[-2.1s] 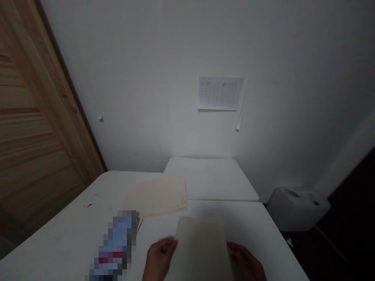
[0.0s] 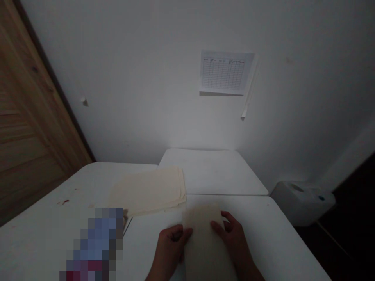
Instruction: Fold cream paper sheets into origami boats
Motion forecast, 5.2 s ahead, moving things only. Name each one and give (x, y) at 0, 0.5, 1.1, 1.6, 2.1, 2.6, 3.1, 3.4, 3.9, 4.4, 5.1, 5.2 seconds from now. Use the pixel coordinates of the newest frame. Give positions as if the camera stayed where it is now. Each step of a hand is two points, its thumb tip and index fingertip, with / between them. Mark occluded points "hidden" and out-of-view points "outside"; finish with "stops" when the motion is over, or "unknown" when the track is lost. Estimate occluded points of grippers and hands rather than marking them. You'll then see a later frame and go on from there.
folded cream paper sheet: (206, 244) (208, 249) (206, 251) (206, 252) (206, 253) (206, 253) (208, 255) (208, 257) (210, 254) (208, 252) (205, 251) (205, 250)
left hand: (193, 227)/(189, 242) (197, 231)/(192, 247) (190, 225)/(190, 234) (190, 225)/(189, 237) (190, 225)/(188, 238) (190, 226)/(189, 239) (191, 227)/(190, 241) (190, 227)/(190, 241) (195, 232)/(192, 248) (192, 229)/(190, 244) (189, 226)/(188, 238) (190, 227)/(189, 240)
right hand: (214, 221)/(214, 214) (213, 224)/(215, 214) (210, 227)/(214, 215) (210, 227)/(215, 215) (210, 227)/(214, 216) (213, 226)/(213, 218) (220, 218)/(217, 225) (220, 218)/(217, 223) (223, 216)/(221, 218) (222, 216)/(218, 221) (219, 218)/(215, 225) (220, 218)/(216, 223)

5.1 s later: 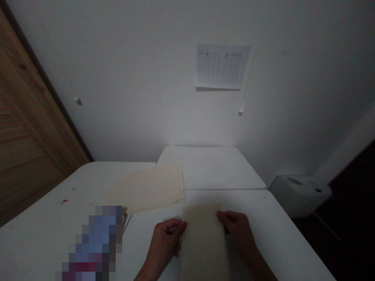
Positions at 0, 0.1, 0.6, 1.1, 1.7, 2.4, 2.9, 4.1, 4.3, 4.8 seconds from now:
folded cream paper sheet: (204, 244) (205, 243) (205, 240) (203, 236) (203, 233) (203, 223) (205, 221) (204, 214) (205, 213) (202, 211)
left hand: (188, 220)/(188, 232) (189, 221)/(189, 234) (192, 226)/(190, 243) (189, 223)/(189, 238) (188, 222)/(188, 237) (191, 224)/(189, 242) (193, 226)/(190, 244) (194, 227)/(189, 247) (194, 226)/(189, 250) (190, 223)/(187, 247)

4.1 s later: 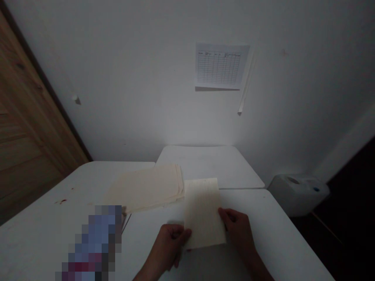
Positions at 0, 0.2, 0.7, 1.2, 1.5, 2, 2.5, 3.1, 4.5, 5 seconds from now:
folded cream paper sheet: (203, 213) (204, 212) (201, 210) (202, 209) (204, 207) (199, 219) (210, 246) (211, 251) stops
left hand: (193, 226)/(188, 246) (193, 226)/(188, 249) (189, 222)/(186, 246) (189, 222)/(187, 246) (183, 229)/(186, 213) (182, 227)/(182, 237) (196, 222)/(190, 240) (192, 222)/(189, 239) (194, 222)/(185, 242) (194, 223)/(187, 243)
right hand: (220, 209)/(215, 213) (220, 208)/(215, 213) (218, 211)/(214, 217) (217, 210)/(214, 218) (220, 209)/(216, 216) (224, 208)/(218, 204) (218, 214)/(216, 217) (214, 217)/(217, 227) (213, 215)/(216, 225) (212, 220)/(211, 223)

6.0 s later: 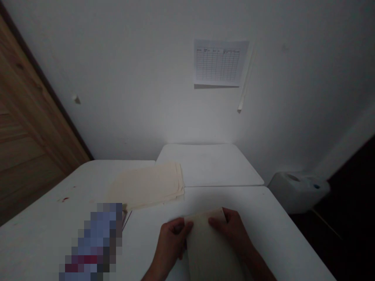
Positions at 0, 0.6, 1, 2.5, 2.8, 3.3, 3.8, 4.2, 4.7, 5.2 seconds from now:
folded cream paper sheet: (212, 247) (212, 247) (212, 249) (211, 251) (211, 253) (211, 254) (210, 254) (207, 251) stops
left hand: (194, 220)/(191, 234) (193, 220)/(189, 238) (194, 221)/(190, 240) (196, 222)/(188, 241) (196, 222)/(189, 241) (196, 222)/(191, 240) (195, 222)/(191, 238) (192, 219)/(189, 233) (191, 219)/(189, 232) (184, 225)/(186, 229)
right hand: (210, 219)/(210, 220) (210, 221)/(210, 215) (210, 225)/(210, 211) (208, 226)/(210, 210) (208, 228)/(210, 210) (209, 225)/(210, 216) (208, 224)/(210, 217) (215, 215)/(215, 214) (218, 212)/(217, 220) (218, 217)/(216, 221)

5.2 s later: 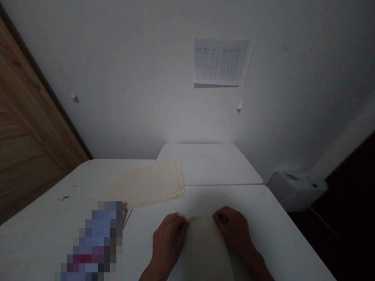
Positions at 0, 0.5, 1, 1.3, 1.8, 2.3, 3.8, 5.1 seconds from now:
folded cream paper sheet: (206, 250) (205, 248) (204, 248) (205, 247) (203, 249) (202, 250) (210, 248) (212, 246)
left hand: (184, 223)/(185, 227) (184, 225)/(188, 229) (184, 234)/(188, 220) (183, 234)/(188, 220) (185, 256)/(188, 220) (184, 256)/(188, 220) (206, 276)/(210, 234) (197, 258)/(212, 232)
right hand: (217, 215)/(216, 219) (217, 215)/(215, 220) (220, 237)/(216, 219) (222, 237)/(219, 233) (225, 265)/(221, 253) outside/(221, 254) outside/(214, 231) (230, 272)/(215, 227)

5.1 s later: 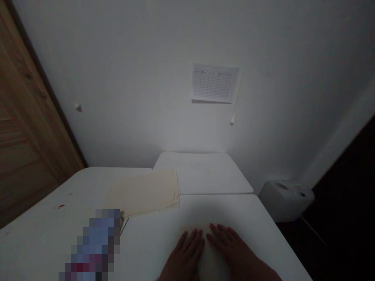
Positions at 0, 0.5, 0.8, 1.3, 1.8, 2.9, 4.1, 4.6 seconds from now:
folded cream paper sheet: (205, 256) (205, 255) (206, 256) (206, 255) (205, 248) (203, 238) (204, 252) (199, 251)
left hand: (190, 269)/(205, 242) (195, 271)/(206, 243) (197, 270)/(206, 239) (200, 268)/(205, 238) (198, 257)/(201, 227) (188, 223)/(188, 228) (188, 232)/(193, 234) (185, 223)/(188, 218)
right hand: outside/(208, 237) (216, 244)/(209, 227) (217, 255)/(212, 232) (231, 276)/(218, 248) (218, 243)/(218, 225) (214, 225)/(216, 230) (213, 225)/(207, 228) (203, 239)/(199, 230)

